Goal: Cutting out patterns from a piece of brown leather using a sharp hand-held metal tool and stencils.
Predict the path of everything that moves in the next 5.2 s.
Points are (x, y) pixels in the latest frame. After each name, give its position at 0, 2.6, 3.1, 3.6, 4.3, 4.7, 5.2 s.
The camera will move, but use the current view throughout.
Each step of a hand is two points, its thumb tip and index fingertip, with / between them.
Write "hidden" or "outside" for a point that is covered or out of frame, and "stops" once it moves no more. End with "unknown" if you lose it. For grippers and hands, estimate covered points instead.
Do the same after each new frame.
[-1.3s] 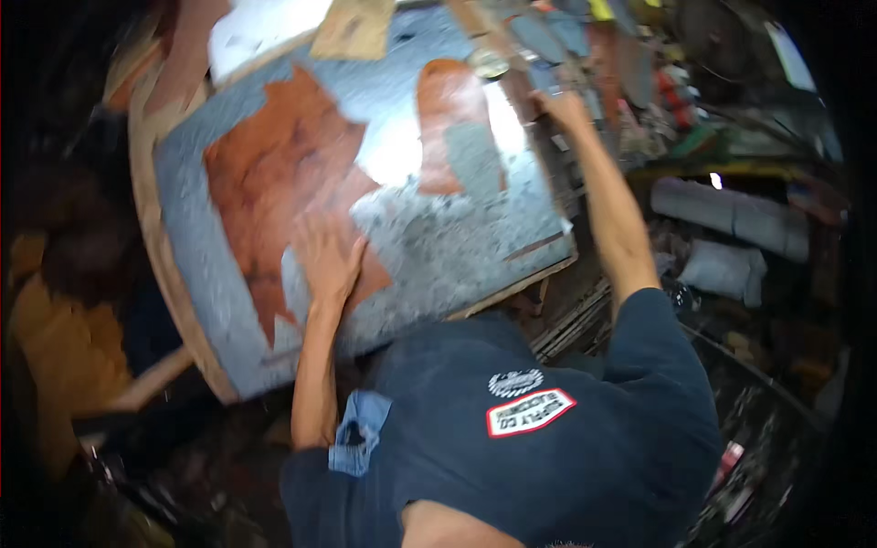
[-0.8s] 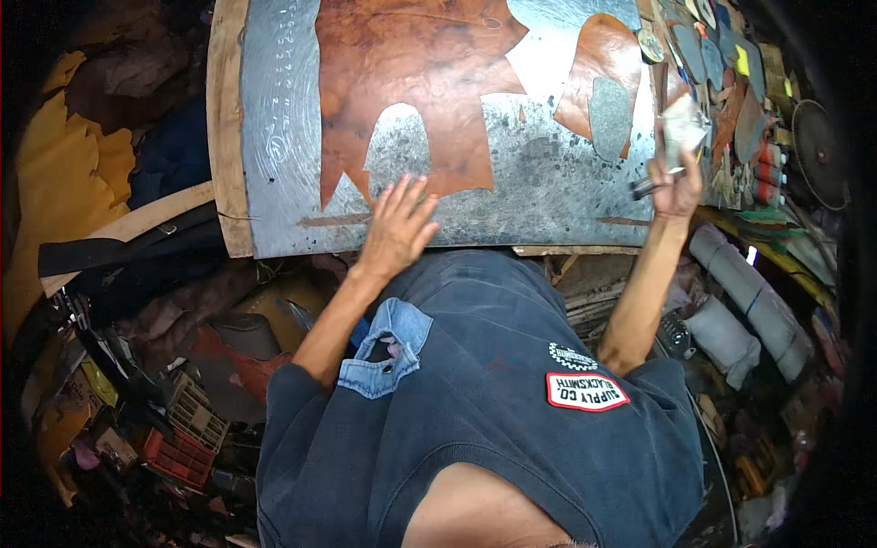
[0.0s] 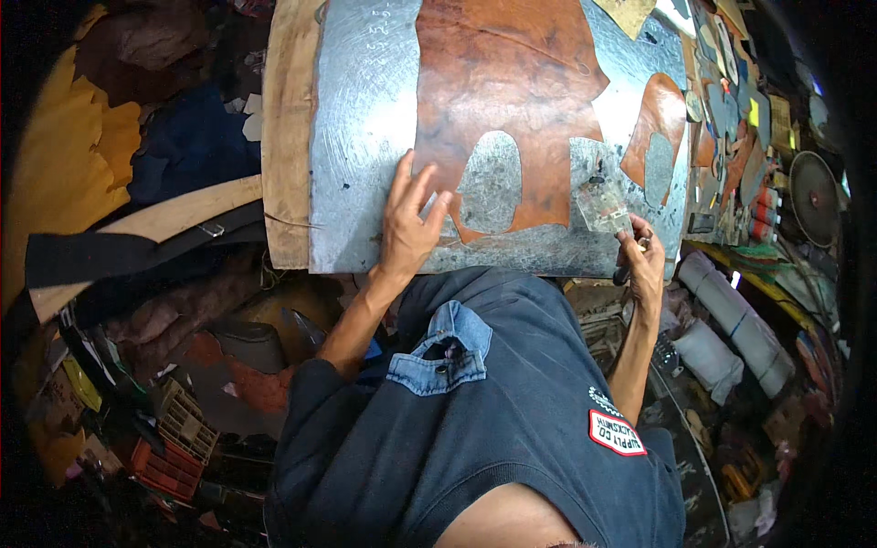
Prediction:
small angular metal stencil: (602, 208) (595, 239) (554, 188) (550, 189) stops
dark-handled cutting knife: (628, 263) hidden hidden hidden hidden (576, 217) (583, 217)
right hand: (621, 232)/(623, 218) (615, 220)/(610, 207) (578, 166)/(572, 145) (578, 220)/(579, 198) stops

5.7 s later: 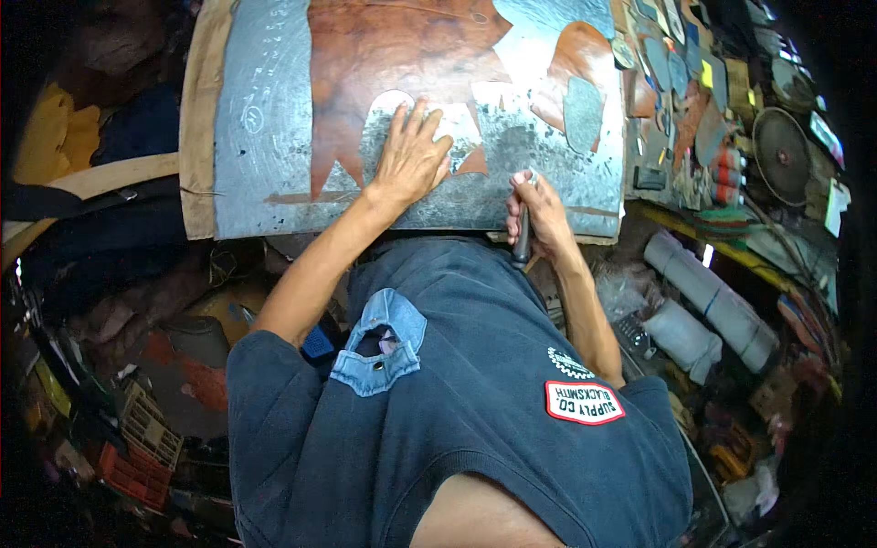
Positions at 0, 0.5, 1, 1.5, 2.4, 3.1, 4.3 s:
small angular metal stencil: (459, 130) (465, 119) (455, 105) (465, 132) (447, 120) (442, 125) (441, 128)
dark-handled cutting knife: (522, 226) (451, 141) (439, 129) (446, 146) (458, 105) (439, 104) (488, 129)
left hand: (447, 161)/(446, 139) (521, 125)/(499, 118) (523, 136)/(502, 124) (504, 138)/(478, 125) (455, 164)/(459, 139) (451, 167)/(454, 141) (445, 169)/(457, 138)
right hand: (516, 178)/(515, 185) (452, 158)/(452, 132) (436, 133)/(437, 115) (458, 160)/(454, 141) (467, 112)/(460, 98) (454, 108)/(443, 99) (487, 134)/(487, 118)

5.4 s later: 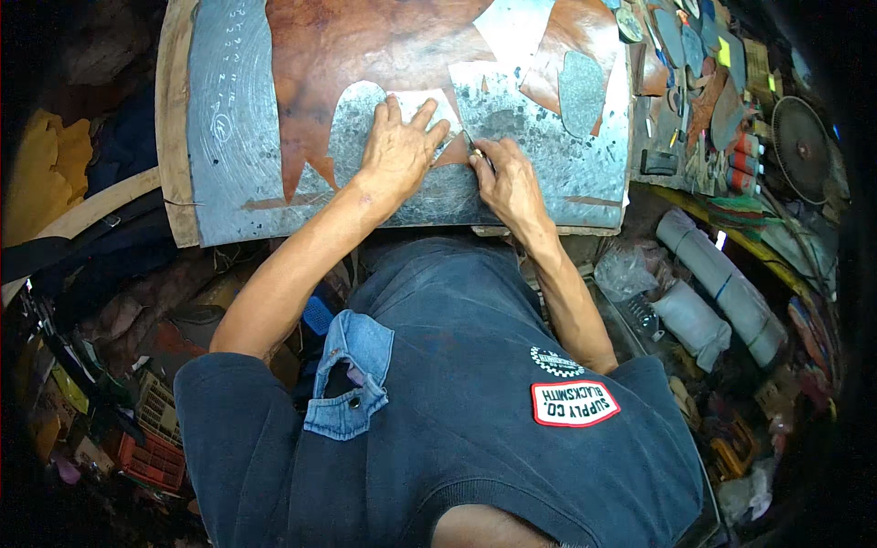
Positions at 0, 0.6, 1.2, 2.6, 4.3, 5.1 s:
small angular metal stencil: (422, 112) (437, 115) (434, 110) (432, 109) (450, 119) (458, 125)
dark-handled cutting knife: (476, 151) (447, 160) (439, 159) hidden (457, 159) (434, 202)
left hand: (425, 154)/(442, 120) (419, 150)/(424, 122) (420, 150)/(427, 118) (424, 144)/(442, 127) (434, 147)/(462, 122) (445, 145)/(467, 117)
right hand: (479, 157)/(478, 141) (474, 162)/(452, 152) (466, 151)/(444, 152) (495, 177)/(483, 161) (454, 158)/(472, 150) (430, 205)/(445, 193)

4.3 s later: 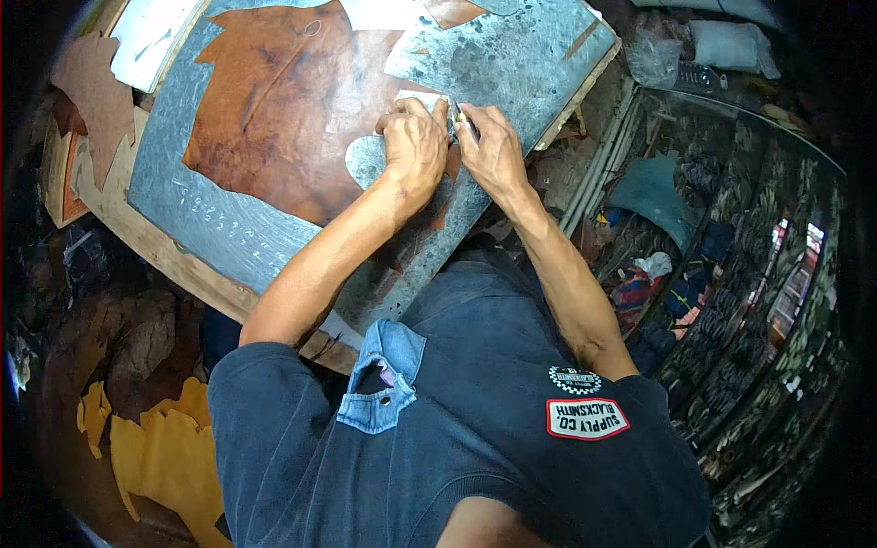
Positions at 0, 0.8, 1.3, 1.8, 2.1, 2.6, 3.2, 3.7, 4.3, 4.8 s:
large brown leather sheet: (288, 110) (288, 110) (288, 110) (288, 110) (288, 110) (288, 110) (288, 110) (299, 90) (294, 115) (310, 114)
small angular metal stencil: (425, 104) (435, 99) (436, 97) (457, 124) (448, 96) (509, 88) outside outside (467, 63) (473, 57)
dark-handled cutting knife: (465, 123) (486, 167) (475, 130) (514, 152) (575, 117) (561, 57) outside outside (529, 75) (532, 74)
left hand: (440, 133)/(435, 97) (444, 122)/(433, 89) (445, 134)/(420, 88) (438, 148)/(449, 117) (436, 120)/(451, 83) (496, 102)/(513, 71) (409, 138)/(369, 123) (343, 142)/(297, 144) (401, 192)/(365, 190) (390, 218)/(370, 207)
right hand: (463, 125)/(466, 106) (485, 173)/(486, 154) (489, 143)/(478, 130) (485, 116)/(491, 126) (539, 102)/(560, 116) (537, 67)/(547, 72) outside outside (491, 56)/(491, 53) (494, 46)/(497, 49)

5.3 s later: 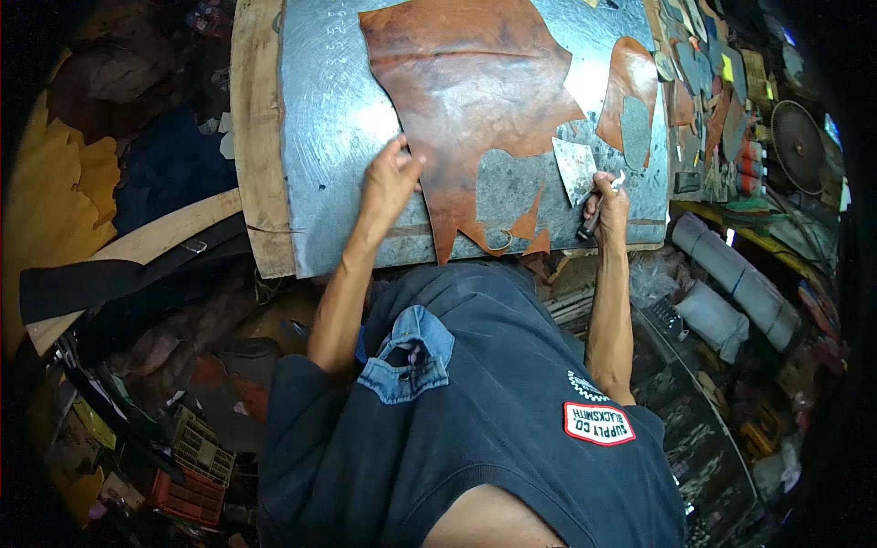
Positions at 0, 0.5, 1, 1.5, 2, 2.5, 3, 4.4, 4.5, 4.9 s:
large brown leather sheet: (466, 93) (454, 82) (420, 110) (428, 108) (445, 94) (445, 95) (446, 91) (484, 93) (489, 104) (472, 105)
small angular metal stencil: (574, 170) (561, 178) (562, 184) (568, 174) (612, 201) stops
dark-handled cutting knife: (596, 212) (594, 212) (595, 217) (594, 212) (630, 236) hidden hidden (499, 256) (505, 265) (543, 192)
left hand: (424, 163)/(412, 147) (373, 141)/(369, 123) (323, 168)/(320, 149) (350, 169)/(334, 146) (357, 145)/(338, 119) (458, 268)/(457, 240) (389, 225)/(359, 209) outside outside (408, 151)/(366, 114)
right hand: (599, 173)/(597, 178) (592, 177)/(590, 183) (593, 180)/(590, 186) (598, 176)/(596, 179) (635, 209)/(634, 208) (556, 171)/(549, 139) (567, 137)/(560, 121) (507, 262)/(505, 253) (506, 271)/(503, 262) (537, 236)/(532, 224)

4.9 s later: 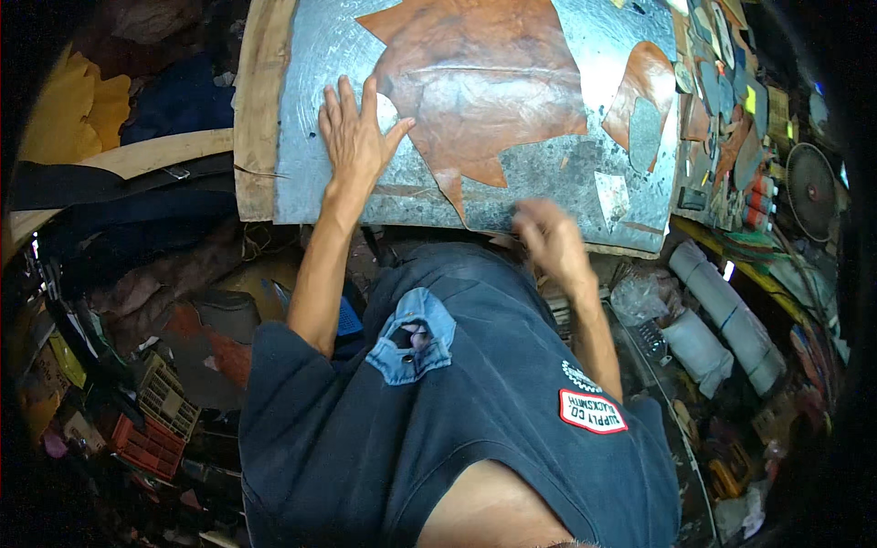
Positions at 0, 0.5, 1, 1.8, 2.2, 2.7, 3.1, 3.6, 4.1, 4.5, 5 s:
large brown leather sheet: (480, 79) (497, 84) (521, 99) (494, 74) stops
dark-handled cutting knife: (540, 176) (587, 111) (636, 157) (661, 180) (528, 169) (512, 153) (525, 154) (523, 157) (535, 128) (511, 155) (502, 160)
grey rounded stencil: (644, 134) (644, 134) (643, 124) (647, 125) (475, 130) (463, 131) (475, 159) (458, 126) (462, 99) (456, 116) (454, 124)
left hand: (410, 116)/(373, 74) (414, 102)/(388, 65) (441, 116)/(429, 80) (421, 211)/(417, 190) (428, 162)/(419, 129) (436, 169)/(431, 132) (441, 171)/(438, 128) (439, 151)/(438, 141) (432, 129)/(427, 131) (440, 169)/(420, 120) (437, 177)/(418, 135)
right hand: (527, 218)/(524, 206) (575, 111)/(584, 103) (624, 133)/(649, 138) (656, 143)/(659, 145) (507, 139)/(510, 140) (497, 138)/(504, 120) (515, 157)/(506, 135) (498, 148)/(499, 130) (508, 107)/(509, 92) (497, 146)/(502, 119) (489, 162)/(493, 132)

